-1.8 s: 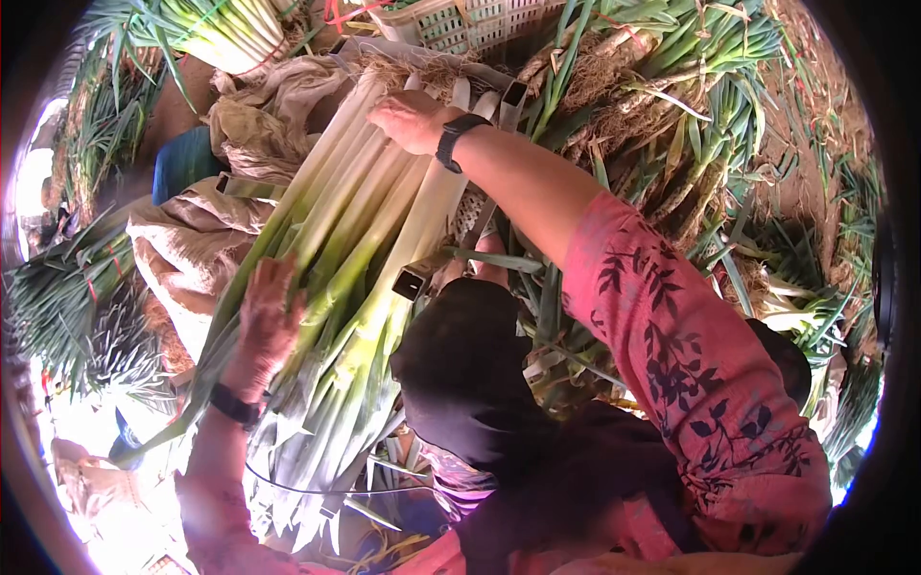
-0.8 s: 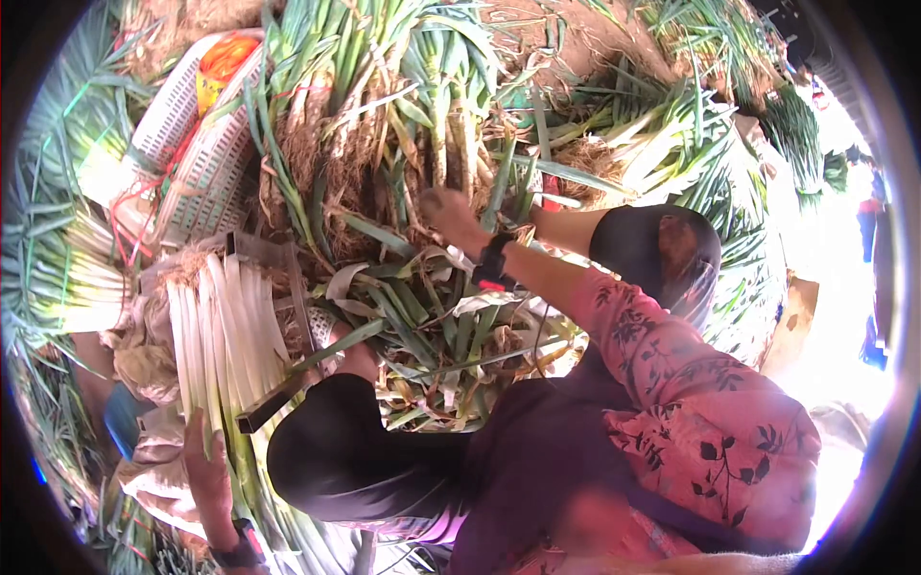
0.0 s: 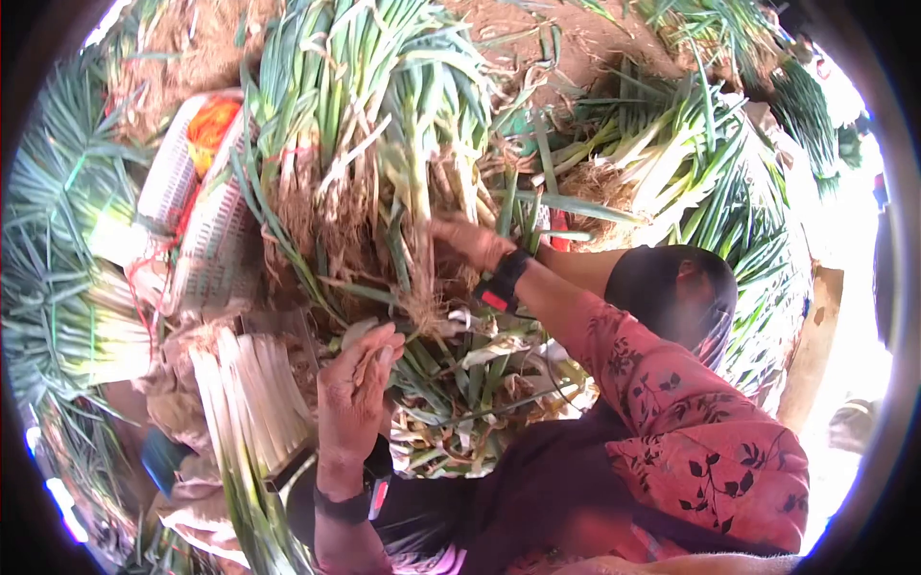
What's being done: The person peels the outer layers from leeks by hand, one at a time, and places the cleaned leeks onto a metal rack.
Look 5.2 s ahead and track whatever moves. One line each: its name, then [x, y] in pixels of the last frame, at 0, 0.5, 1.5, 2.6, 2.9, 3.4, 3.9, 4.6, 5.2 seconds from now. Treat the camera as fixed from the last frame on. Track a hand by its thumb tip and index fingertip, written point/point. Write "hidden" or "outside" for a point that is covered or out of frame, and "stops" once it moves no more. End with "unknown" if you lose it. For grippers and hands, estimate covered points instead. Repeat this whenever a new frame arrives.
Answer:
thick leek with green leaves: [419, 194] [462, 311] [340, 360] [459, 238] [432, 259] [457, 265] [461, 260] [456, 208] [446, 200]
left hand: [385, 347]/[388, 327] [395, 348]/[399, 333] [216, 326]/[243, 273] [431, 340]/[445, 336] [417, 274]/[416, 279] [467, 280]/[459, 272] [482, 288]/[471, 291] [448, 222]/[402, 194] [386, 155]/[374, 145]
right hand: [423, 216]/[413, 224] [452, 352]/[454, 370] [508, 453]/[483, 429] [530, 335]/[519, 321] [479, 380]/[471, 375] [528, 401]/[510, 388] [516, 395]/[503, 376] [520, 358]/[511, 343] [505, 376]/[483, 396]

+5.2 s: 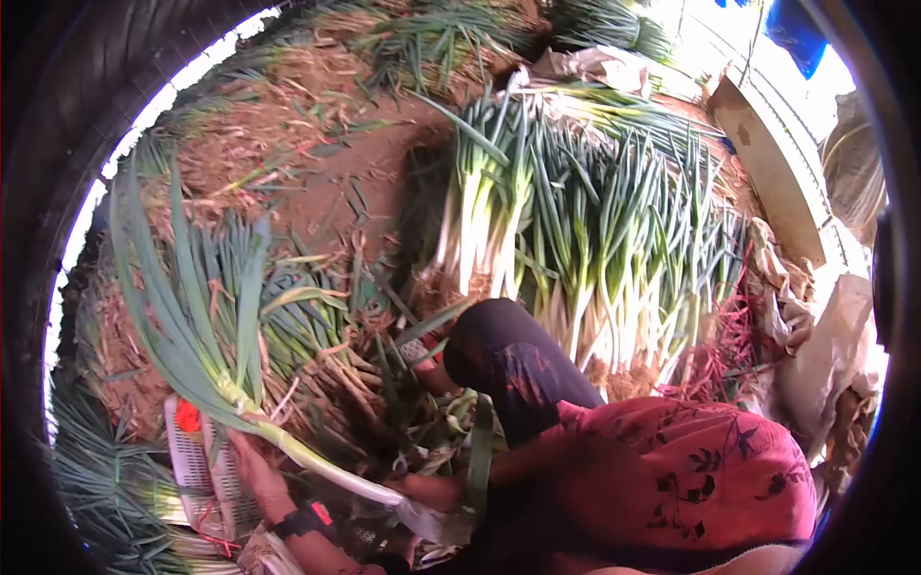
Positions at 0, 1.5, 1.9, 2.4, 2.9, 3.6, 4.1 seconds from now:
thick leek with green leaves: [268, 430] [264, 476] [241, 491] [204, 556] outside [252, 464] [283, 458]
left hand: [226, 433]/[233, 422] [237, 475]/[251, 424] [282, 508]/[251, 471] outside/[236, 563] outside [270, 488]/[263, 469] [285, 457]/[288, 439]
right hand: [382, 491]/[373, 508] [430, 523]/[416, 541] [426, 547]/[415, 569] outside outside [376, 505]/[373, 522] [369, 504]/[365, 515]

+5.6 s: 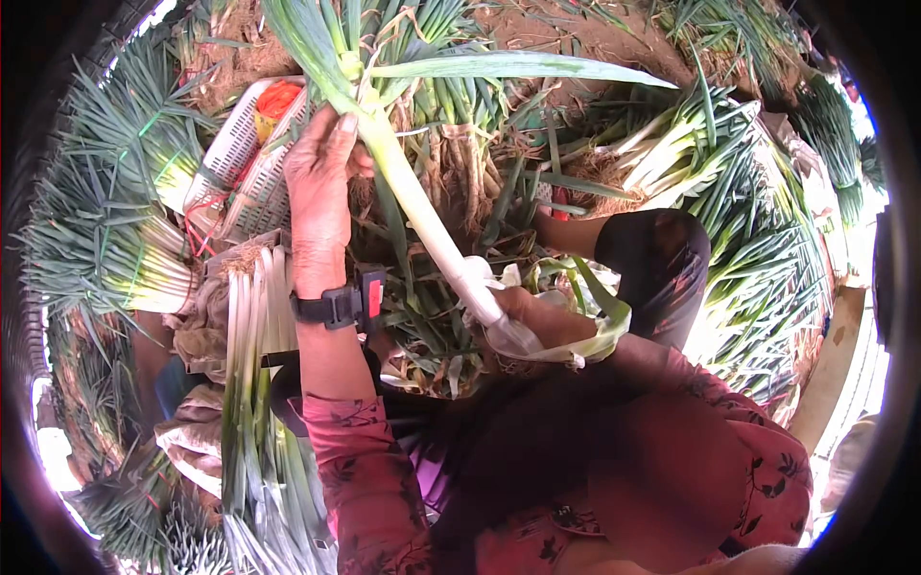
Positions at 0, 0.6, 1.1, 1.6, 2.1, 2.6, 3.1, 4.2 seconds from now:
thick leek with green leaves: [377, 137] [392, 154] [414, 161] [404, 151] [328, 189] [270, 192] [225, 251] [238, 251]
bunch of leek skins: hidden hidden hidden hidden hidden [503, 328] [562, 311] [496, 295]
left hand: [337, 117]/[336, 101] [397, 211]/[398, 200] [421, 175]/[429, 167] [434, 268]/[427, 262] [312, 225]/[334, 181] [276, 209]/[294, 194] [222, 227]/[231, 233] [219, 247]/[235, 210]
right hand: [480, 306]/[466, 312] [486, 308]/[475, 316] [472, 322]/[459, 303] [496, 323]/[472, 333] [456, 348]/[433, 341] [362, 341]/[336, 320] [478, 298]/[475, 299] [410, 303]/[410, 275]

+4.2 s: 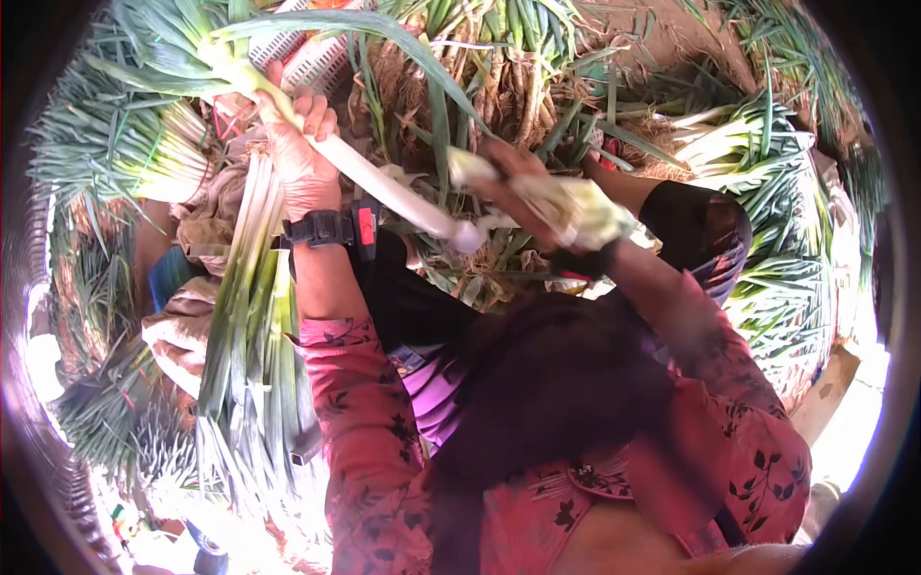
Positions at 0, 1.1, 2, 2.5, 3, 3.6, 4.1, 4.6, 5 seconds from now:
thick leek with green leaves: [281, 103] [267, 114] [394, 94] [370, 83] [283, 153] [244, 363] [179, 306] [235, 274] [238, 264]
bunch of leek skins: [561, 204] [644, 298] hidden hidden hidden hidden hidden hidden hidden
left hand: [261, 94]/[288, 63] [244, 91]/[277, 78] [380, 96]/[421, 93] [346, 83]/[398, 71] [213, 140]/[234, 110] [252, 411]/[247, 391] [169, 359]/[149, 342] [221, 298]/[204, 287] [227, 301]/[211, 285]
right hand: [469, 191]/[470, 164] [638, 303]/[624, 290] [442, 58]/[456, 23] [485, 179]/[488, 159] [409, 287]/[403, 265] [239, 248]/[224, 251] [206, 189]/[191, 187] [256, 174]/[241, 174] [249, 198]/[239, 202]

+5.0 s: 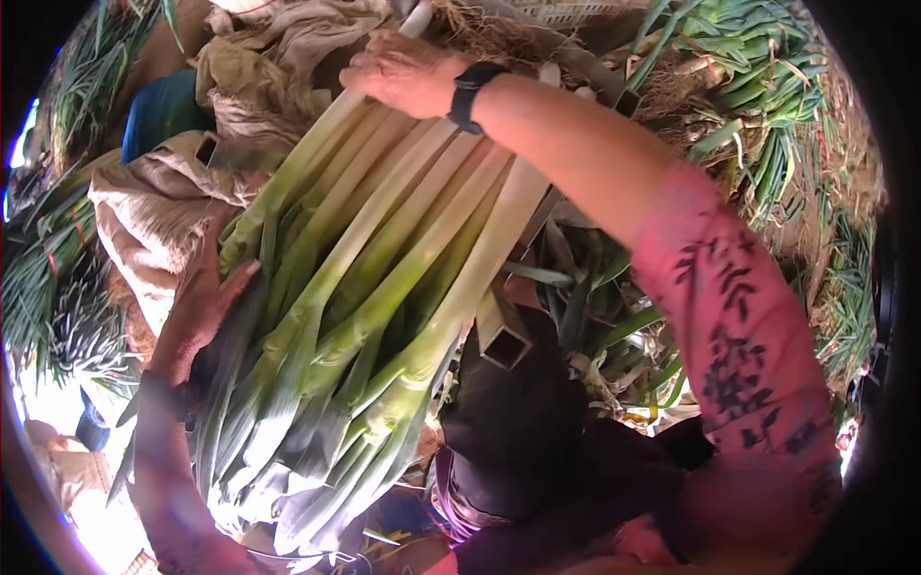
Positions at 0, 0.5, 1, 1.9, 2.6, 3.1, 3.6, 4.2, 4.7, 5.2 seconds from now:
thick leek with green leaves: [285, 180] [254, 223] [247, 229] [269, 198] stops
slender leek with green leaves: hidden hidden hidden hidden [783, 289] [783, 289] [798, 265] [826, 392] [787, 488] [796, 436]
left hand: [252, 267]/[225, 211] [159, 327]/[168, 337] [145, 376]/[146, 378] [201, 404]/[200, 383] outside/[144, 569] [817, 375]/[827, 337] [799, 336]/[796, 311] [795, 344]/[781, 315] [849, 331]/[831, 259] [836, 308]/[799, 218]
right hand: [377, 86]/[354, 82] [384, 78]/[358, 78] [388, 74]/[358, 73] [365, 99]/[342, 88] [629, 343]/[633, 330] [692, 303]/[698, 294] [743, 253]/[731, 251] [780, 321]/[770, 334] [685, 411]/[689, 380] [724, 356]/[728, 328]

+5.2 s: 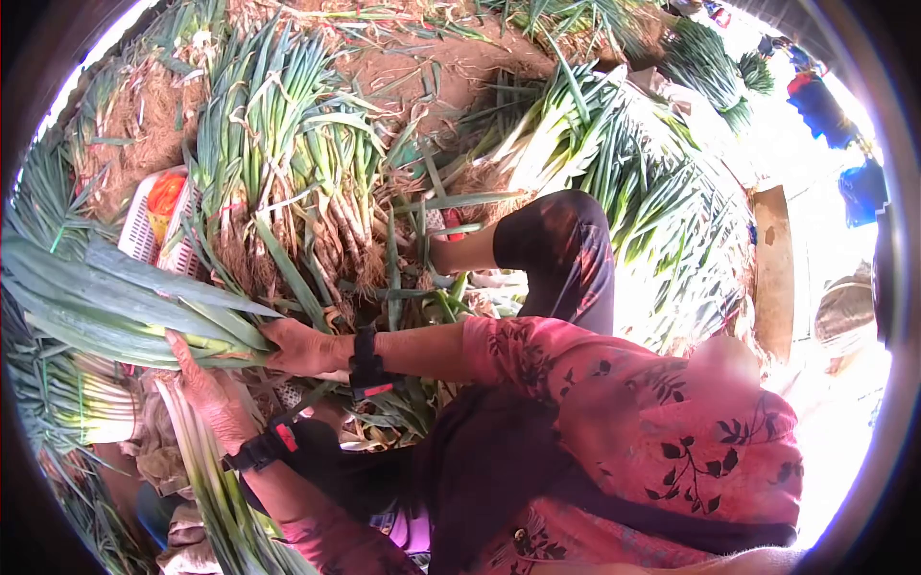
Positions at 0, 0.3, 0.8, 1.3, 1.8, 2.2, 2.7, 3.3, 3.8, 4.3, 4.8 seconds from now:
slender leek with green leaves: [237, 352] [232, 362] [193, 364] [194, 382] [203, 377] [196, 388] [190, 406] [190, 403] [189, 401] [176, 399] [175, 415]
left hand: [169, 340]/[176, 325] [172, 349]/[181, 325] [137, 365]/[134, 327] [129, 385]/[132, 340] [146, 366]/[147, 336] [135, 379]/[137, 355] [117, 426]/[116, 402] [128, 412]/[129, 383] [140, 367]/[152, 357] [119, 398]/[132, 368] [119, 402]/[129, 381]
right hand: [269, 359]/[265, 344] [320, 356]/[315, 349] [325, 309]/[318, 299] [327, 276]/[327, 268] [275, 360]/[260, 347] [308, 368]/[276, 365] [424, 361]/[420, 358] [313, 383]/[309, 370] [304, 396]/[301, 380] [349, 362]/[331, 352] [428, 385]/[430, 380]

